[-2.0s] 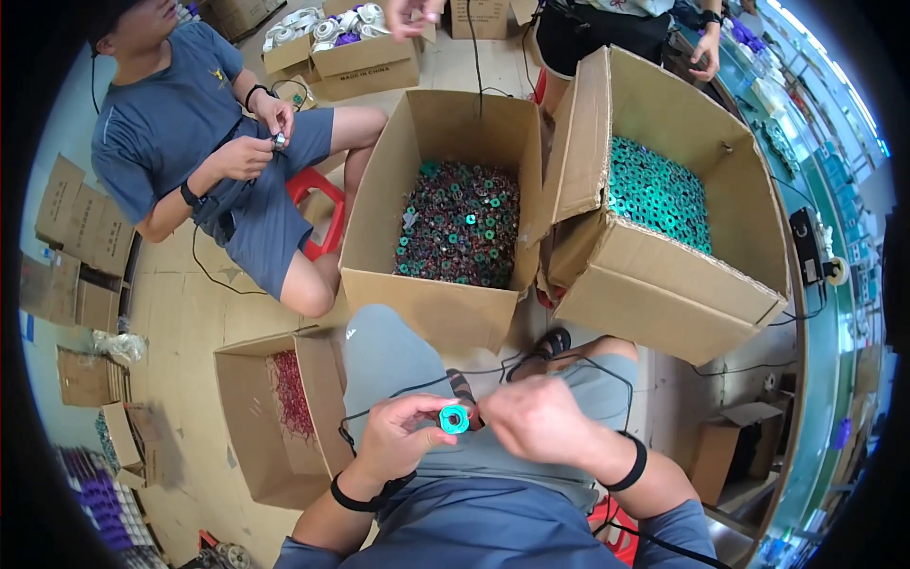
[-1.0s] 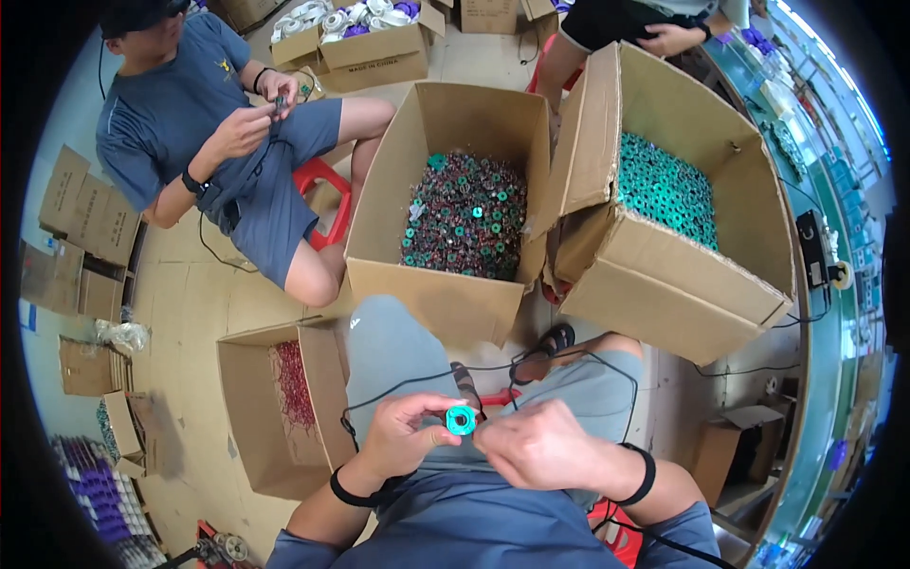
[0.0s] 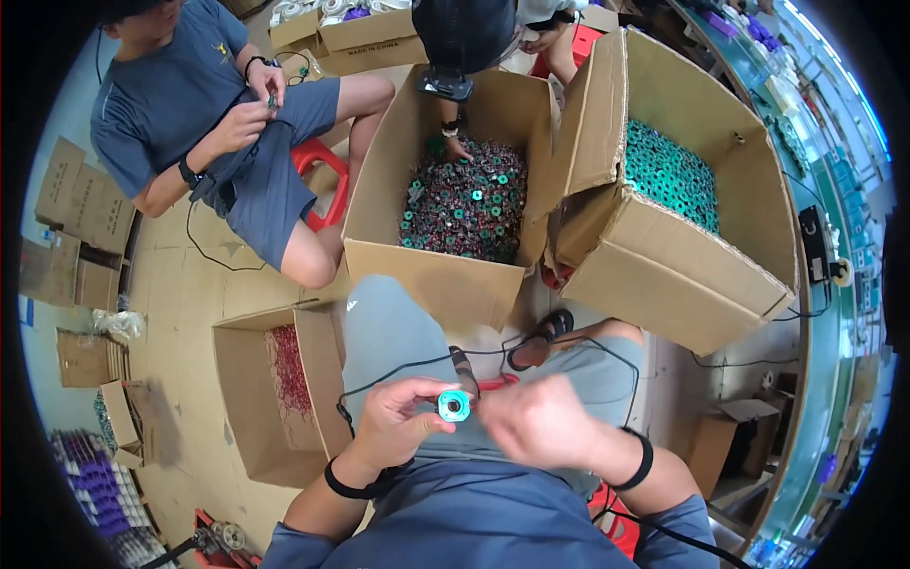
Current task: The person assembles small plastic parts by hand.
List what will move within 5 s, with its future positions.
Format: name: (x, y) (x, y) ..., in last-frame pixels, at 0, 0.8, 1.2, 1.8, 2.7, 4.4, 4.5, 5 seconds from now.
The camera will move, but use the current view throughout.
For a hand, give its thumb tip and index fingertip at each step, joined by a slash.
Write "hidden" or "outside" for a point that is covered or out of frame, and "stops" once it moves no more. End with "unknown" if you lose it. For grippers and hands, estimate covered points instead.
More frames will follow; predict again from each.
right hand: (501, 421)/(494, 416) (493, 430)/(500, 430) (499, 424)/(496, 423) (501, 416)/(498, 417) (498, 446)/(492, 445) (498, 426)/(500, 428) (499, 430)/(493, 431) (504, 432)/(500, 430)

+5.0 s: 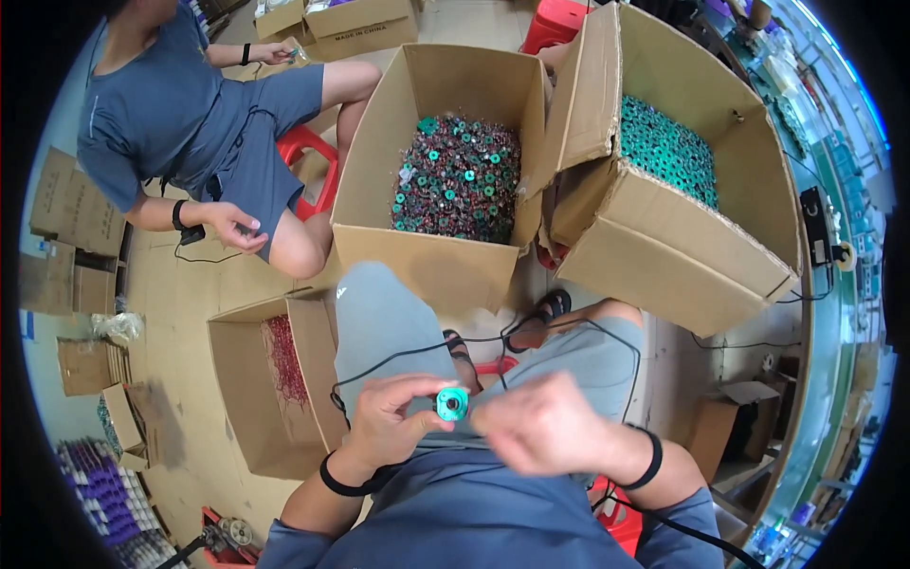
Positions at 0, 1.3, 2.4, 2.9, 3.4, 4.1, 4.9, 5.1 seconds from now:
small green ring-shaped part: (452, 404) (460, 397) (451, 394) (462, 398) (437, 381) (305, 357) (358, 412) (387, 399)
short red wire: hidden hidden hidden hidden (471, 418) (511, 364) hidden hidden
left hand: (456, 420)/(452, 384) (462, 419)/(458, 381) (459, 413)/(452, 378) (464, 412)/(460, 378) (442, 404)/(434, 368) (309, 371)/(302, 338) (371, 417)/(363, 380) (396, 404)/(388, 357)
right hand: (501, 419)/(496, 418) (497, 420)/(492, 419) (495, 412)/(503, 416) (501, 399)/(500, 399) (503, 416)/(504, 420) (525, 376)/(521, 373) (368, 440)/(343, 414) (388, 420)/(363, 397)

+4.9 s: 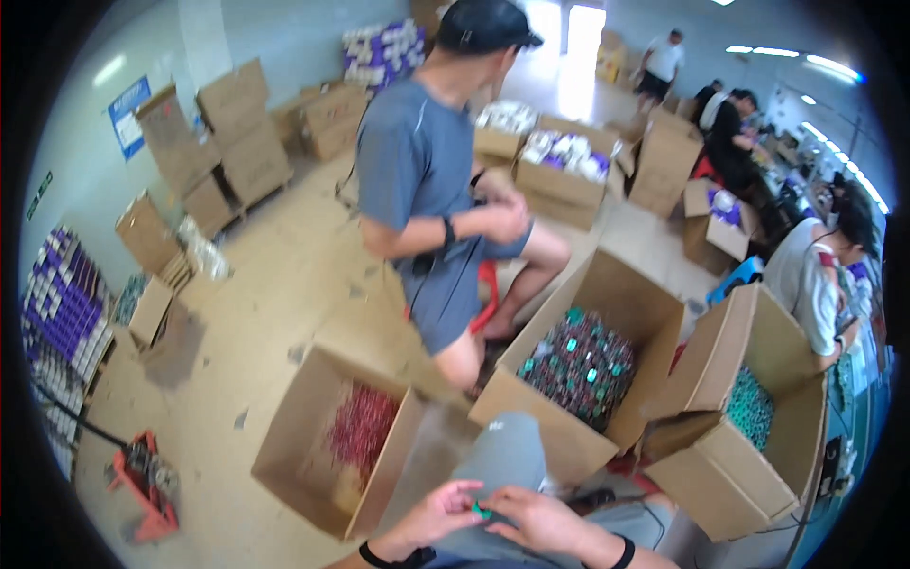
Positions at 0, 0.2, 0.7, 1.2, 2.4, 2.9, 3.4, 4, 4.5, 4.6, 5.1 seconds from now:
small green ring-shaped part: (481, 509) (519, 509) (827, 380) (726, 369) hidden hidden hidden hidden hidden hidden hidden
small green ring-shaped part: hidden hidden hidden hidden hidden hidden hidden (592, 398) (597, 448) (563, 496) (557, 533)
left hand: (479, 517)/(484, 489) (514, 516)/(523, 482) (530, 479)/(527, 441) (522, 436)/(516, 411) (525, 435)/(519, 417) (514, 434)/(509, 415) (521, 435)/(521, 413) (534, 433)/(531, 414) (554, 446)/(564, 437) (557, 472)/(573, 467) (567, 517)/(578, 502)
right hand: (491, 531)/(482, 506) (524, 522)/(519, 501) (821, 394)/(823, 363) (726, 377)/(725, 366) (747, 430)/(746, 439) (581, 371)/(580, 381) (565, 432)/(575, 428) (591, 393)/(588, 398) (621, 445)/(610, 443) (622, 480)/(609, 477) (575, 542)/(582, 521)

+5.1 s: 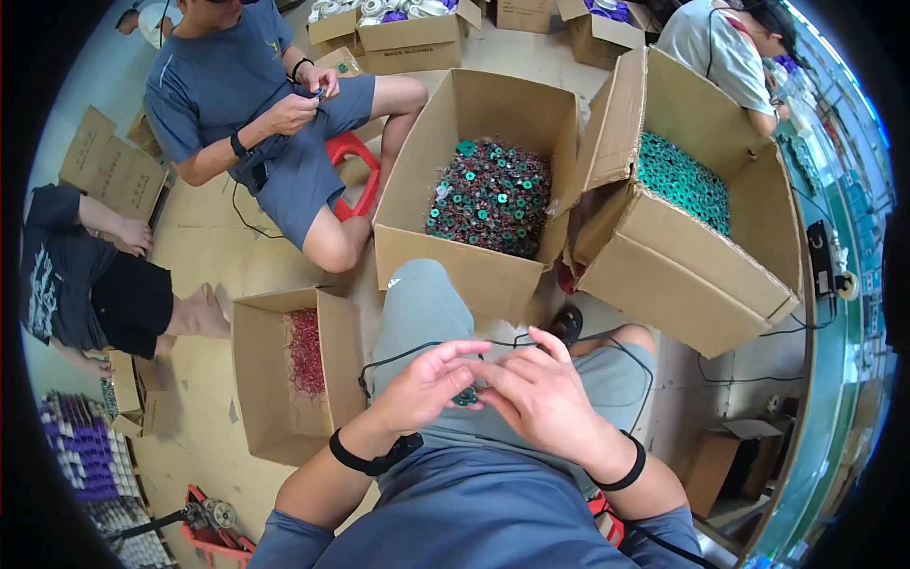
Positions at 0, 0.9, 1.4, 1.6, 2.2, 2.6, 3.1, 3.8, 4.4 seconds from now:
small green ring-shaped part: (464, 394) (469, 361) (468, 363) (464, 372) (470, 367) (477, 368) (478, 376) (482, 373) (472, 361)
left hand: (471, 370)/(486, 346) (468, 381)/(475, 349) (469, 383)/(475, 346) (470, 388)/(476, 355) (479, 387)/(479, 357) (485, 394)/(485, 359) (487, 392)/(486, 356) (486, 393)/(489, 359) (476, 370)/(478, 351)
right hand: (489, 401)/(480, 372) (506, 373)/(509, 365) (508, 372)/(516, 366) (513, 374)/(518, 368) (516, 382)/(512, 370) (520, 389)/(521, 383) (522, 391)/(518, 385) (519, 382)/(524, 379) (509, 371)/(511, 368)

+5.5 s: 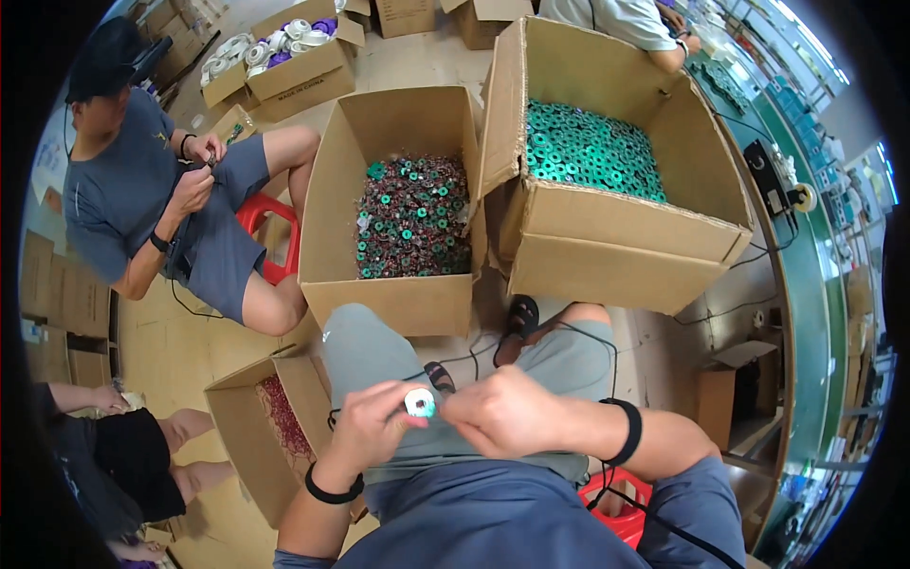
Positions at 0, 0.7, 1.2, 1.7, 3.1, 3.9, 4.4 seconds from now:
small green ring-shaped part: (419, 404) (429, 421) (402, 402) (384, 408) (576, 51) (539, 122) hidden
short red wire: hidden (446, 403) (456, 362) (442, 381) hidden hidden hidden
left hand: (432, 421)/(426, 394) (436, 431)/(429, 399) (413, 417)/(413, 383) (392, 424)/(388, 386) (385, 369)/(353, 330) (390, 345)/(361, 313) (393, 357)/(364, 324)
right hand: (465, 411)/(469, 409) (464, 413)/(464, 412) (479, 370)/(472, 380) (452, 386)/(443, 384) (582, 75)/(572, 50) (540, 134)/(542, 124) (541, 37)/(561, 62)

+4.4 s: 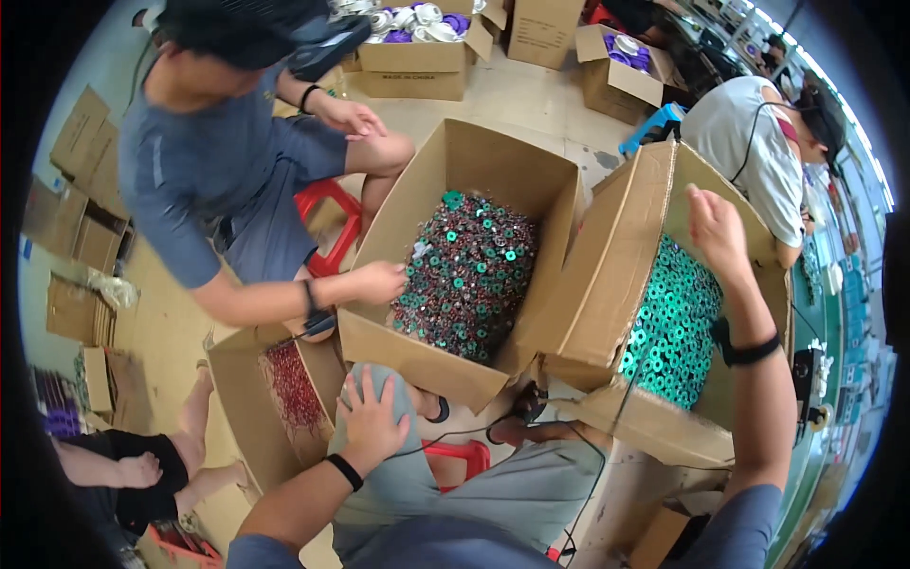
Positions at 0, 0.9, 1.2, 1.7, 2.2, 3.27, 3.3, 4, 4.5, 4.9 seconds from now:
small green ring-shaped part: hidden hidden hidden hidden (450, 306) (403, 482) (402, 482) (409, 484) (393, 471) (399, 473)
left hand: (403, 422)/(387, 381) (343, 400)/(335, 380) (343, 398)/(338, 376) (347, 397)/(342, 375) (356, 391)/(349, 369) (402, 495)/(408, 465) (402, 495)/(407, 464) (407, 496)/(410, 462) (404, 482)/(404, 451) (409, 488)/(412, 460)
right hand: (687, 193)/(692, 227) (492, 302)/(500, 296) (514, 315)/(517, 305) (508, 321)/(515, 320) (462, 313)/(466, 317) (433, 489)/(434, 485) (433, 488)/(433, 485) (427, 483)/(428, 480) (422, 476)/(419, 475) (429, 485)/(429, 482)

